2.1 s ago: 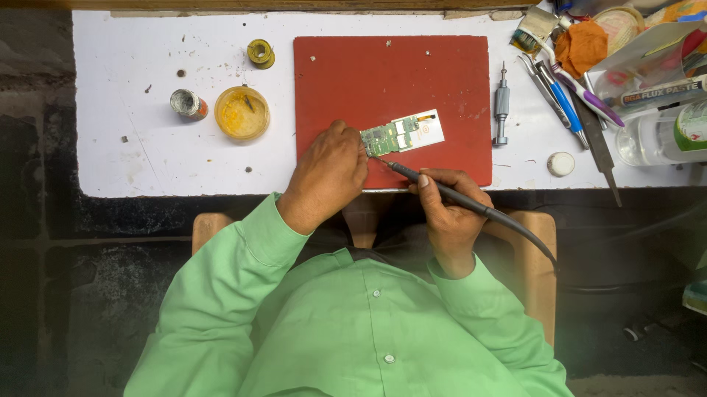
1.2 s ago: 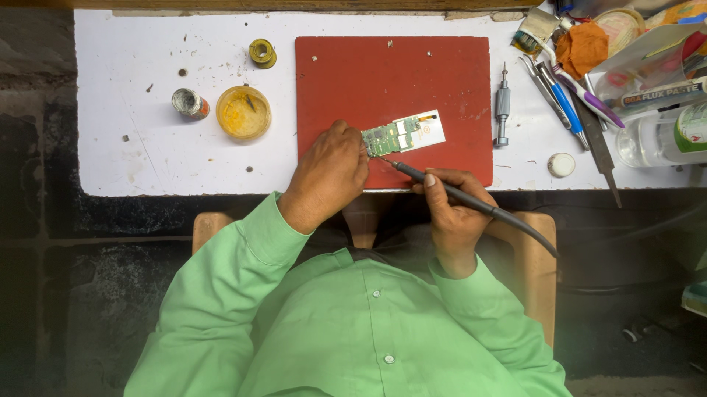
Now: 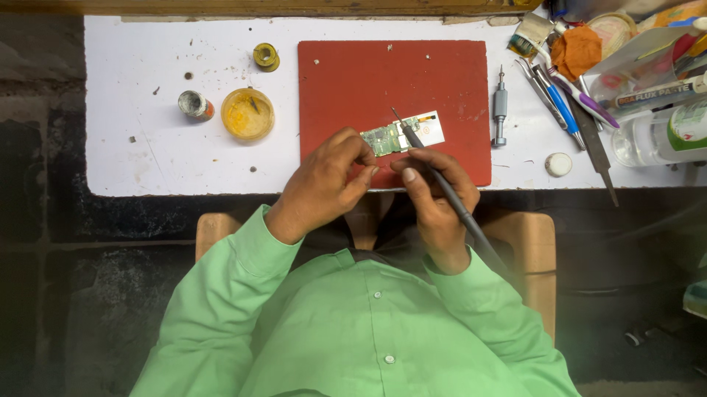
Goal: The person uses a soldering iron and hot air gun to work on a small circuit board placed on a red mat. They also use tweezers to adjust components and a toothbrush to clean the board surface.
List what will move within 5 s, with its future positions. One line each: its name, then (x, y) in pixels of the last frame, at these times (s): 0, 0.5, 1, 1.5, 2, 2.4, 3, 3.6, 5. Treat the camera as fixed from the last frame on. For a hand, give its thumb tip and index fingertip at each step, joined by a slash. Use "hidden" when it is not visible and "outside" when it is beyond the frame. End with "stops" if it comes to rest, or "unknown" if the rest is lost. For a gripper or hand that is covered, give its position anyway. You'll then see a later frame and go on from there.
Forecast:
dark grey corded soldering iron: (434, 173) (430, 171) (426, 168) (438, 162) (425, 160) (429, 160) (446, 158) (376, 48) (356, 44)
left hand: (372, 170)/(365, 161) (377, 176)/(368, 169) (375, 167)/(373, 166) (368, 161)/(367, 159) (380, 170)/(376, 166) (376, 165)/(377, 163) (366, 161)/(364, 163) (314, 164)/(313, 165) (320, 167)/(319, 167)
right hand: (409, 173)/(413, 154) (392, 172)/(408, 151) (392, 168)/(408, 153) (410, 161)/(423, 151) (395, 162)/(410, 151) (398, 164)/(415, 148) (418, 159)/(432, 145) (364, 42)/(356, 39) (339, 40)/(341, 41)

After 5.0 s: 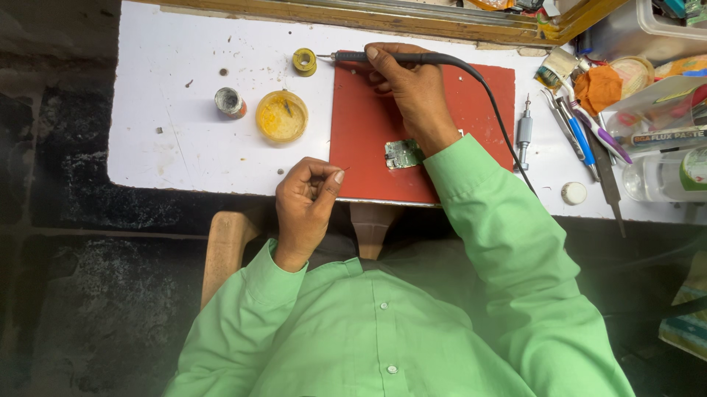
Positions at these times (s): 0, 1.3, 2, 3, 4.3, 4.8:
dark grey corded soldering iron: (386, 57) (500, 203) (456, 220) (439, 224) stops
left hand: (340, 174)/(338, 174) (389, 182)/(382, 185) (385, 178)/(378, 179) (381, 176)/(373, 180) stops
right hand: (371, 52)/(370, 52) (526, 210)/(504, 190) (447, 223)/(451, 209) (427, 219)/(434, 206) stops

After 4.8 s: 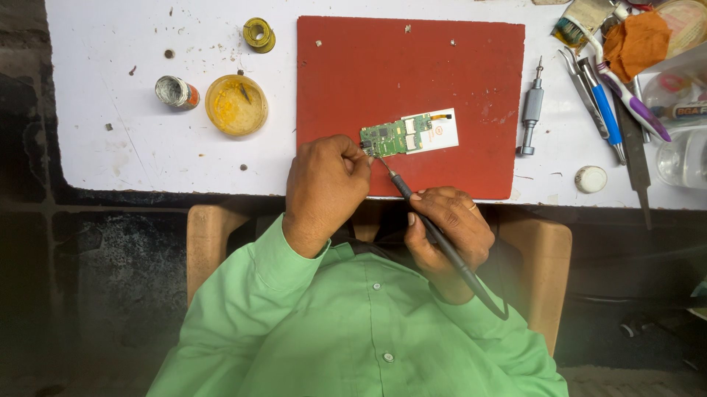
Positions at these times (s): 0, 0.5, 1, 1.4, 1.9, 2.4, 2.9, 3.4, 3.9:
dark grey corded soldering iron: (422, 215) (422, 215) (427, 215) (435, 212) (440, 212) (438, 212) (434, 214) (420, 218) (418, 216)
right hand: (411, 210)/(418, 194) (411, 210)/(417, 194) (415, 209)/(423, 193) (426, 209)/(433, 197) (428, 207)/(437, 195) (428, 208)/(436, 194) (422, 208)/(430, 196) (410, 211)/(418, 197) (406, 210)/(413, 197)

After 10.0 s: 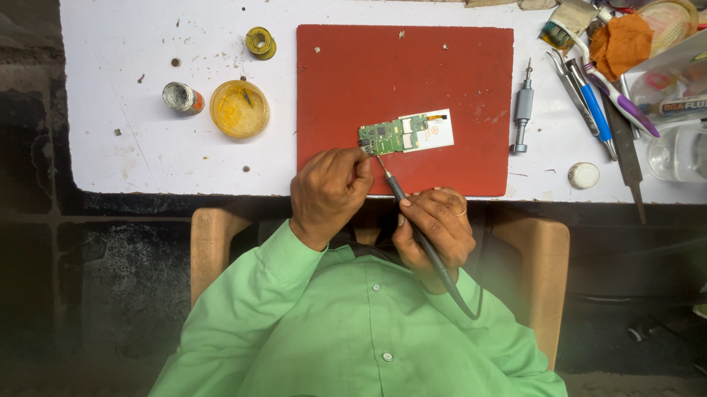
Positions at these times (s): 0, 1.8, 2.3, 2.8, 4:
dark grey corded soldering iron: (411, 217) hidden hidden hidden outside
left hand: (365, 160)/(358, 160) (352, 148)/(349, 146) (335, 140)/(335, 135) (333, 139)/(335, 133) (317, 140)/(318, 134)

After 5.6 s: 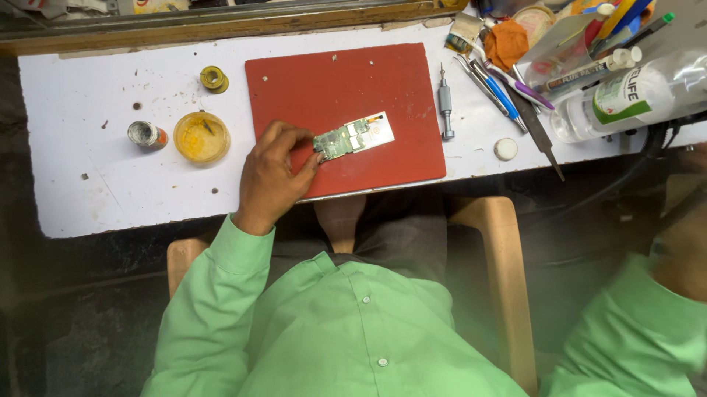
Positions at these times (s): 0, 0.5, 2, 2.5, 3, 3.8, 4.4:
purple and white toothbrush: (514, 82) (529, 89) hidden (421, 260) (368, 194) (352, 184) (349, 175)
left hand: (319, 158)/(311, 138) (328, 166)/(320, 137) (318, 164)/(318, 140) (315, 174)/(325, 150) (320, 177)/(326, 150) (325, 175)/(329, 150) (326, 174)/(330, 151)
right hand: (659, 160)/(674, 150) (462, 45)/(463, 37) (689, 87)/(701, 68) (445, 220)/(424, 212) (380, 234)/(375, 203) (364, 236)/(355, 200) (360, 229)/(349, 190)

